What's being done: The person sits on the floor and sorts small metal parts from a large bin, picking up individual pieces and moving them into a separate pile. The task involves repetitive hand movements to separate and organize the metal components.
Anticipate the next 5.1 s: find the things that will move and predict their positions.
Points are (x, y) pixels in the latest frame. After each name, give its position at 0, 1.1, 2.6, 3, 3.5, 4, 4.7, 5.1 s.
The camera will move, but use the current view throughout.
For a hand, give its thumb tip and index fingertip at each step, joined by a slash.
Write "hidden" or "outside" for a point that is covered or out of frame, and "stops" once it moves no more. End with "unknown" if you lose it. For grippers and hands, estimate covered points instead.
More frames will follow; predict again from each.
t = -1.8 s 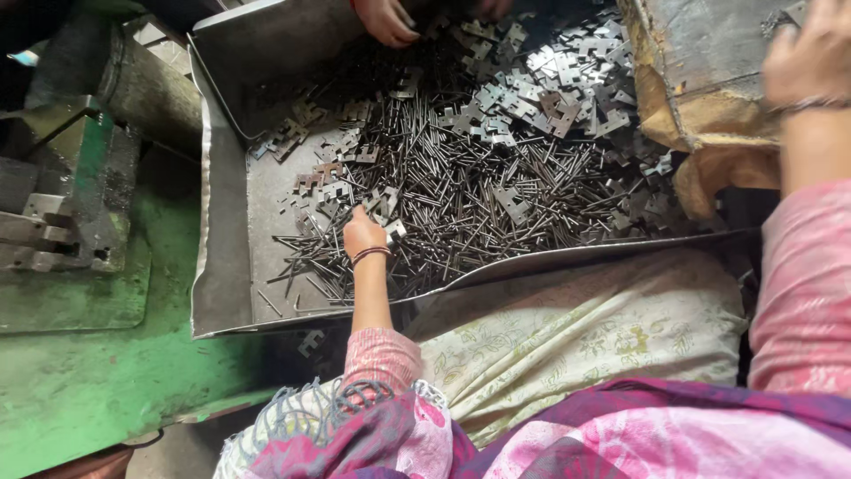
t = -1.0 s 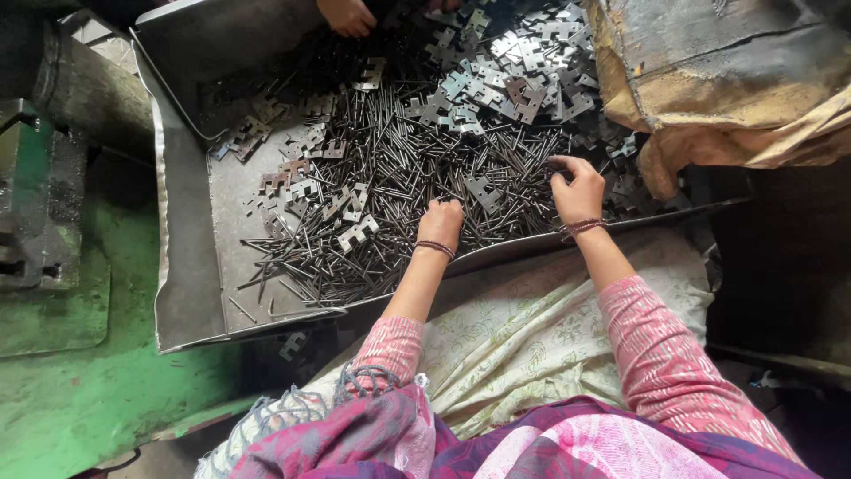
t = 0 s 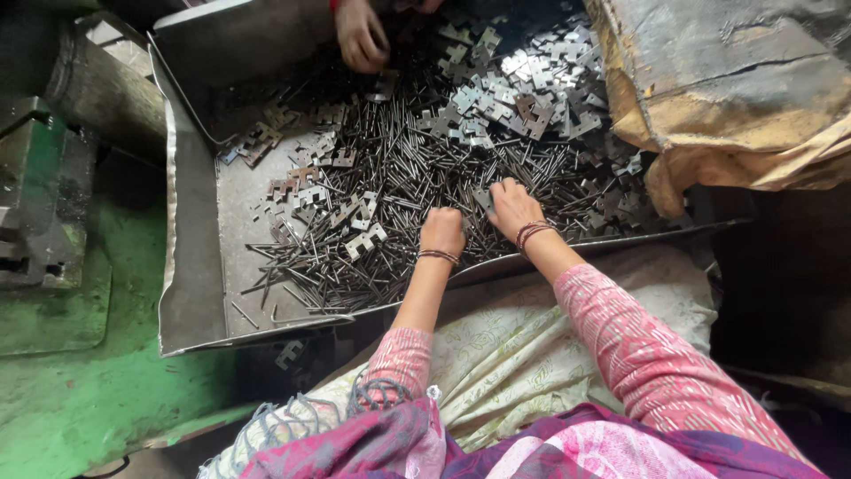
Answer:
notched steel hinge plate: hidden (436, 241) (438, 234) (440, 233) (424, 226) (494, 175) (784, 3) (787, 25)
grey notched hinge plate: (484, 200) (482, 209) (423, 221) (431, 230) (429, 223) (494, 174) (783, 2) (787, 24)
shiny notched hinge plate: (364, 241) (364, 241) (364, 241) (364, 241) (364, 241) (364, 241) (353, 208) (383, 207)
left hand: (455, 226)/(454, 221) (429, 214)/(422, 204) (422, 214)/(431, 204) (421, 215)/(432, 205) (412, 214)/(427, 202) (430, 197)/(430, 188) (354, 227)/(357, 218) (407, 208)/(409, 203)
right hand: (489, 215)/(495, 193) (496, 211)/(482, 193) (447, 232)/(446, 230) (449, 222)/(429, 216) (439, 251)/(428, 223) (508, 191)/(502, 167) (788, 9)/outside (520, 200)/(517, 199)

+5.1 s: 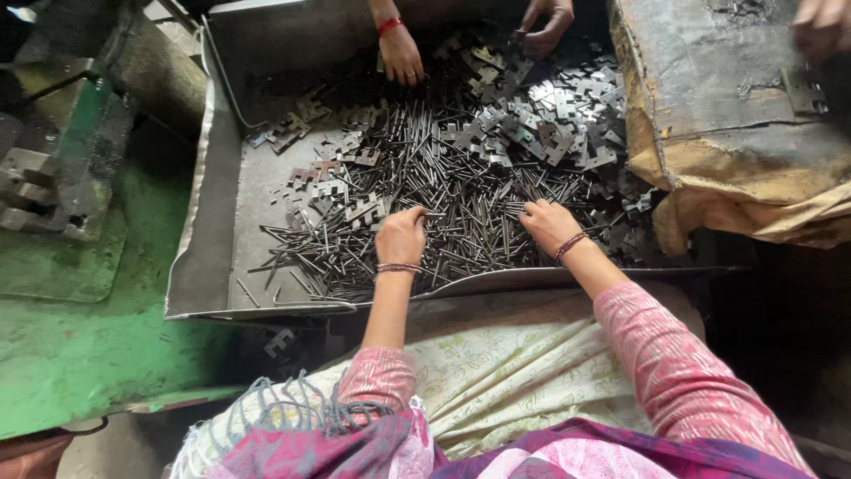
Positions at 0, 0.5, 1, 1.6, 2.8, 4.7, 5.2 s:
shiny notched hinge plate: (397, 212) (435, 217) (451, 221) (451, 217) hidden hidden (764, 103)
dark notched hinge plate: hidden hidden hidden (556, 133) hidden hidden (762, 101)
tarnished notched hinge plate: hidden hidden hidden (363, 210) (363, 210) (381, 212) (367, 207)
left hand: (423, 216)/(425, 211) (440, 222)/(417, 205) (453, 228)/(444, 216) (449, 225)/(444, 214) (452, 228)/(461, 219) (363, 212)/(367, 208) (402, 197)/(402, 190)
right hand: (531, 222)/(528, 221) (489, 224)/(487, 214) (469, 226)/(477, 214) (564, 159)/(558, 141) (454, 249)/(445, 244) (758, 119)/(759, 100) (615, 175)/(612, 162)

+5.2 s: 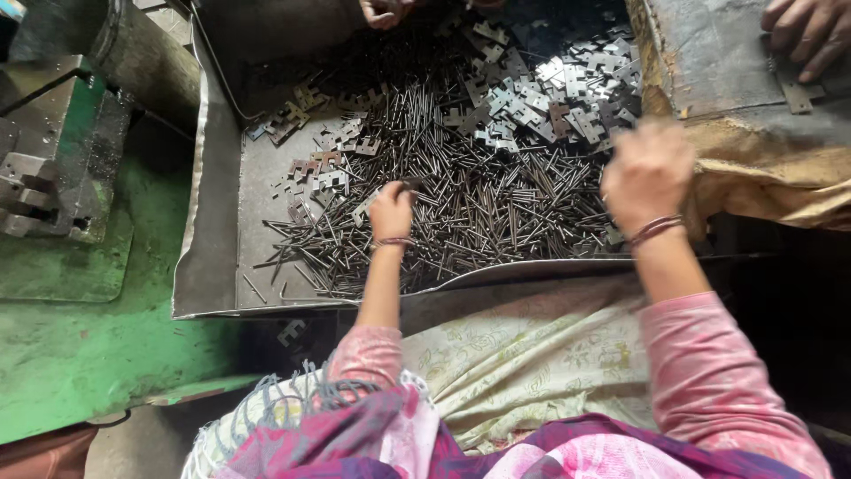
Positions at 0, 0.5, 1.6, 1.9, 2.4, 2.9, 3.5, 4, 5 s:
tarnished notched hinge plate: (370, 205) (463, 226) (486, 227) (485, 230) (478, 228) (468, 216) (469, 212) (525, 182) hidden
left hand: (405, 193)/(406, 186) (464, 224)/(466, 216) (477, 227)/(483, 216) (477, 224)/(481, 211) (468, 225)/(474, 212) (471, 223)/(477, 209) (471, 218)/(474, 206) (483, 218)/(488, 203) (427, 212)/(431, 203)
right hand: (629, 170)/(626, 155) (523, 223)/(530, 220) (619, 144)/(620, 129) (615, 165)/(618, 167) (514, 228)/(514, 216) (469, 242)/(476, 218) (471, 237)/(478, 202) (536, 196)/(532, 172) (675, 79)/(675, 54)

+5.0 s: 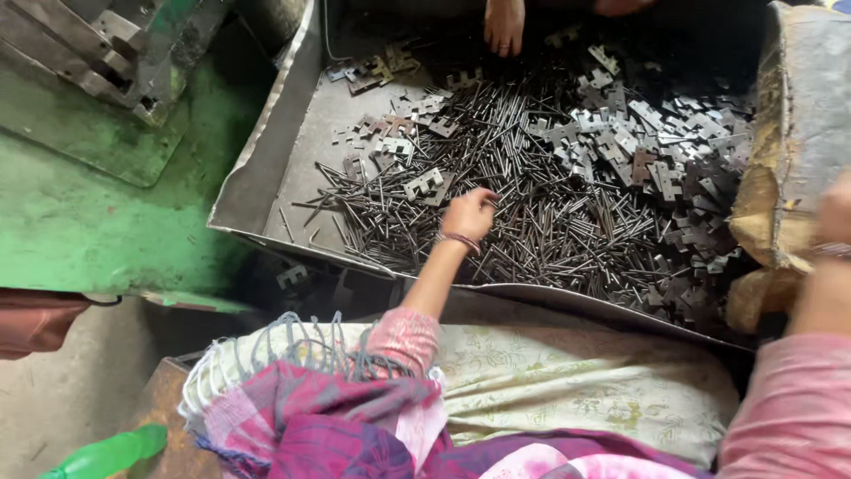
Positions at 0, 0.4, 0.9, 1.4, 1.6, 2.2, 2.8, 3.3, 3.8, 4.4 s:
silver notched hinge plate: (424, 184) (418, 178) (464, 192) (518, 208) (521, 217) (520, 221) (519, 222) (531, 227) (523, 214) (528, 215)
dark notched hinge plate: hidden hidden hidden hidden hidden hidden (670, 230) (587, 216) (531, 222) (535, 219)
left hand: (486, 208)/(492, 201) (403, 185)/(403, 171) (436, 177)/(443, 171) (520, 218)/(509, 195) (529, 227)/(525, 210) (521, 225)/(517, 210) (528, 230)/(517, 211) (530, 230)/(532, 214) stops
right hand: (803, 162)/(814, 138) (526, 232)/(524, 213) (487, 203)/(487, 203) (554, 227)/(559, 221) (541, 230)/(551, 220) (692, 228)/(700, 224) (658, 236)/(679, 228) (583, 224)/(587, 213) (532, 232)/(533, 214) (537, 243)/(542, 214)

